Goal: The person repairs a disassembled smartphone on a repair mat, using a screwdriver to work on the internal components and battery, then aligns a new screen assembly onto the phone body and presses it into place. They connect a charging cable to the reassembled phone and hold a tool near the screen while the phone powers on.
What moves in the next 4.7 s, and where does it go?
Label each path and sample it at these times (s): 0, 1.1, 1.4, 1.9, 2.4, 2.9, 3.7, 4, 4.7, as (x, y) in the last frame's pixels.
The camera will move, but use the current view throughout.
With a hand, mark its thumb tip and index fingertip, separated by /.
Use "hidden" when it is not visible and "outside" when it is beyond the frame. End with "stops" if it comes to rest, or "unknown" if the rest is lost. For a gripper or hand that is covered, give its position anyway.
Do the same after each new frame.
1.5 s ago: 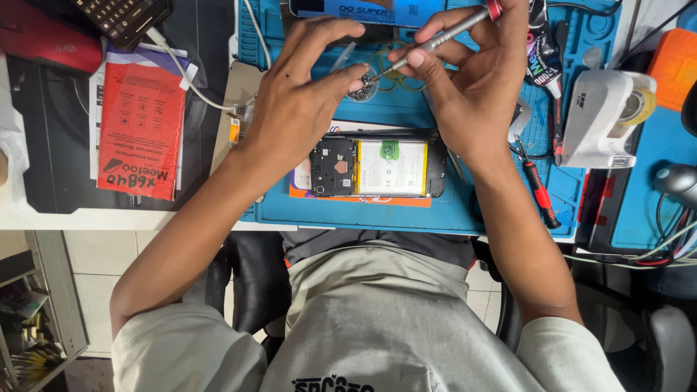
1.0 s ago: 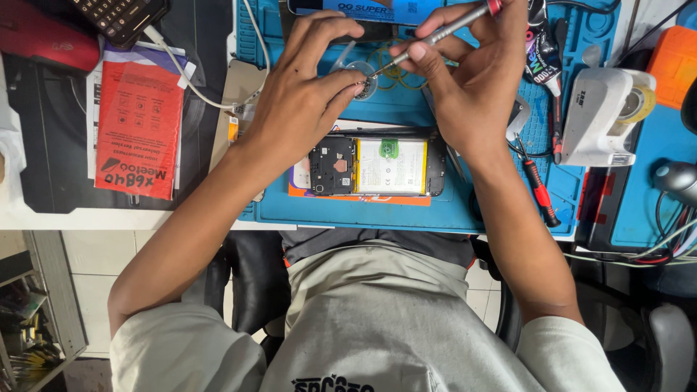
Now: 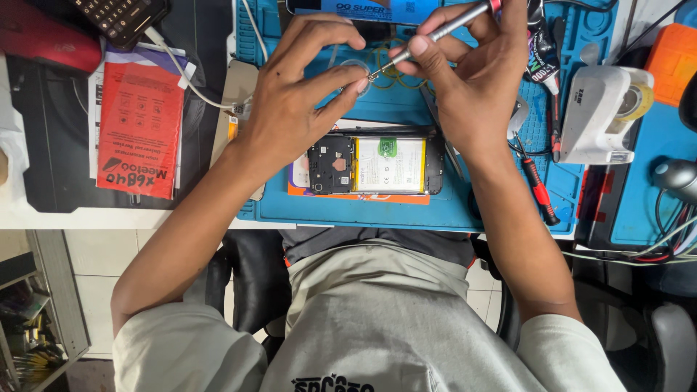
silver precision screwdriver with red cap: (436, 36) (474, 140) (409, 130) (391, 125) (365, 142) (372, 139) (383, 136) (390, 132) (423, 111)
left hand: (362, 86)/(358, 77) (375, 147)/(370, 135) (350, 180)/(340, 133) (353, 188)/(336, 119) (353, 189)/(338, 124) (353, 189)/(340, 131) (349, 176)/(345, 167) (351, 179)/(345, 171) (341, 171)/(333, 166)
right hand: (418, 36)/outside (433, 136)/(580, 81) (386, 140)/(424, 72) (375, 140)/(393, 86) (385, 142)/(357, 126) (367, 165)/(357, 146) (388, 132)/(387, 92) (395, 124)/(402, 79) (435, 106)/(458, 51)

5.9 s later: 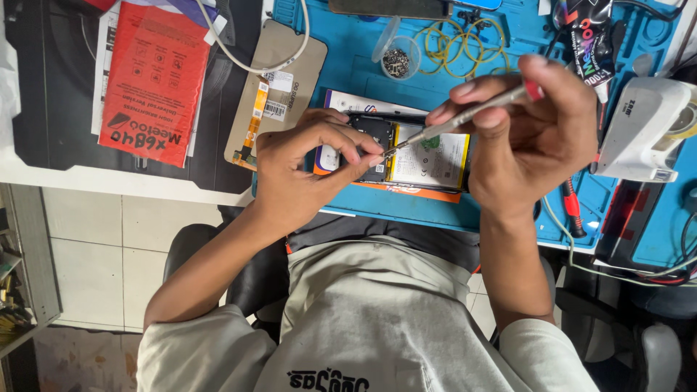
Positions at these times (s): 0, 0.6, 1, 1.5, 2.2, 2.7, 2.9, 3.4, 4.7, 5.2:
silver precision screwdriver with red cap: (463, 118) (393, 139) (391, 132) (373, 137) (376, 142) (432, 106) (435, 106) (440, 101) (426, 129) (376, 140)
left hand: (376, 156)/(349, 159) (357, 156)/(345, 155) (326, 120)/(326, 112) (350, 175)/(357, 115) (356, 185)/(358, 122) (363, 160)/(352, 145) (365, 163)/(352, 150) (356, 147)/(347, 139) (348, 136)/(315, 120) (332, 117)/(323, 97)
right hand: (486, 114)/(523, 68) (400, 128)/(397, 98) (395, 126)/(391, 88) (384, 161)/(364, 144) (390, 141)/(376, 123) (448, 98)/(473, 55) (451, 97)/(479, 53) (463, 88)/(492, 44) (452, 125)/(480, 94) (383, 132)/(375, 108)

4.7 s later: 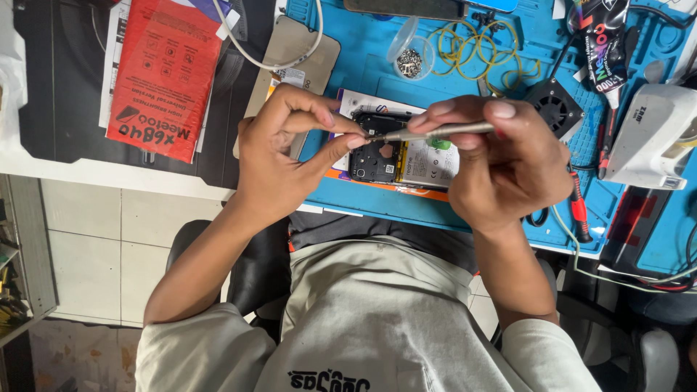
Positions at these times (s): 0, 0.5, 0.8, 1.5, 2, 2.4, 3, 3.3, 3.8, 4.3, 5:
silver precision screwdriver with red cap: (438, 131) (386, 140) (382, 136) (384, 136) (434, 113) (433, 116) (461, 112) (469, 132) (385, 156) (373, 171) (377, 168)
left hand: (357, 135)/(324, 118) (341, 116)/(333, 95) (340, 113)/(334, 90) (342, 126)/(344, 118) (364, 165)/(364, 147) (360, 162)/(356, 156) (362, 154)/(358, 145) (366, 153)/(359, 144) (323, 108)/(331, 91) (343, 178)/(374, 137) (357, 182)/(377, 137)
right hand: (464, 127)/(495, 97) (393, 132)/(387, 108) (379, 135)/(371, 112) (371, 160)/(364, 140) (460, 102)/(478, 61) (464, 101)/(482, 61) (506, 101)/(540, 57) (494, 143)/(547, 100) (386, 147)/(389, 132) (362, 204)/(356, 182) (368, 219)/(365, 176)

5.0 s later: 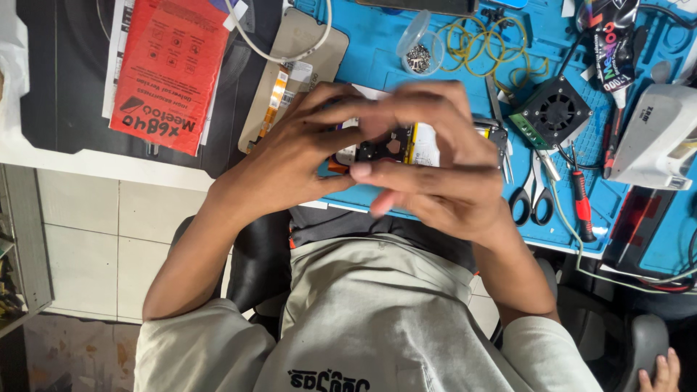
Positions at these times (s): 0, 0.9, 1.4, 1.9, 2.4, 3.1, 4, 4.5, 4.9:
silver precision screwdriver with red cap: (383, 164) (451, 112) (448, 107) (455, 107) (455, 116) (454, 110) (479, 127) (469, 135) (449, 135)
left hand: (361, 179)/(381, 134) (376, 173)/(378, 160) (379, 169)/(379, 157) (376, 156)/(370, 149) (371, 151)/(370, 137) (369, 136)/(364, 131) (371, 152)/(331, 123) (375, 157)/(340, 128) (377, 162)/(347, 138)
right hand: (373, 215)/(372, 172) (478, 94)/(496, 48) (473, 94)/(484, 47) (479, 103)/(497, 62) (478, 115)/(500, 83) (478, 107)/(503, 70) (516, 125)/(560, 90) (491, 138)/(541, 98) (438, 133)/(483, 92)

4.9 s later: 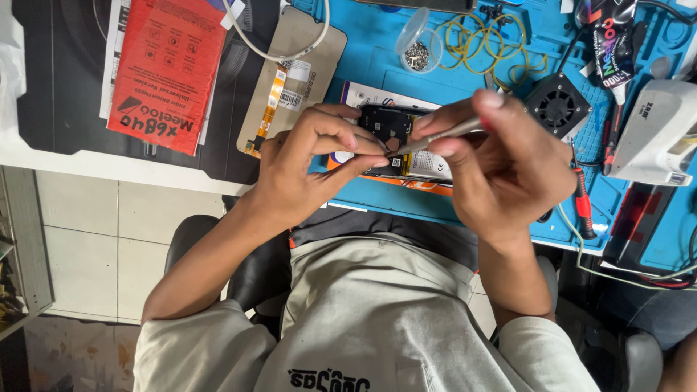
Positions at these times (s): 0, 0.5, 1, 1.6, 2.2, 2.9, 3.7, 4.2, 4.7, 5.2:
silver precision screwdriver with red cap: (449, 133) (416, 156) (412, 175) (407, 181) (409, 168) (464, 127) (463, 136) (467, 142) (468, 145) (474, 140)
left hand: (377, 160)/(346, 137) (363, 164)/(370, 132) (365, 178)/(379, 131) (365, 179)/(379, 130) (365, 180)/(382, 124) (378, 171)/(384, 159) (384, 171)/(381, 161) (386, 180)/(383, 163) (391, 181)/(388, 169) (387, 176)/(380, 164)
right hand: (438, 130)/(482, 88) (391, 166)/(404, 140) (375, 208)/(384, 178) (383, 206)/(388, 183) (393, 165)/(390, 155) (486, 121)/(515, 76) (490, 130)/(524, 92) (494, 134)/(530, 99) (495, 138)/(532, 101) (504, 134)/(543, 92)

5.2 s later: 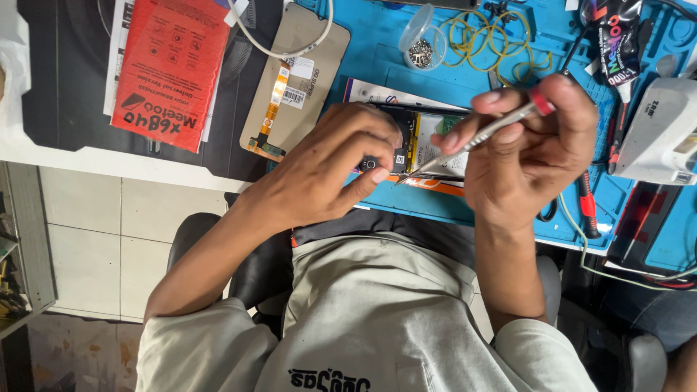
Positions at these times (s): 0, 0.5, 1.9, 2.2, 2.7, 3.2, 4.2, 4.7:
silver precision screwdriver with red cap: (477, 138) (501, 146) (434, 155) (434, 159) (445, 165) (434, 169) (577, 172) (583, 181)
left hand: (390, 175)/(383, 162) (375, 149)/(384, 139) (377, 186)/(389, 107) (379, 182)/(390, 102) (378, 182)/(388, 102) (373, 183)/(385, 103) (478, 187)/(486, 173) (494, 185)/(499, 169)
right hand: (508, 132)/(548, 90) (539, 155)/(609, 119) (417, 156)/(432, 135) (404, 169)/(422, 149) (438, 185)/(437, 167) (407, 184)/(413, 168) (610, 185)/(660, 156) (616, 199)/(671, 174)

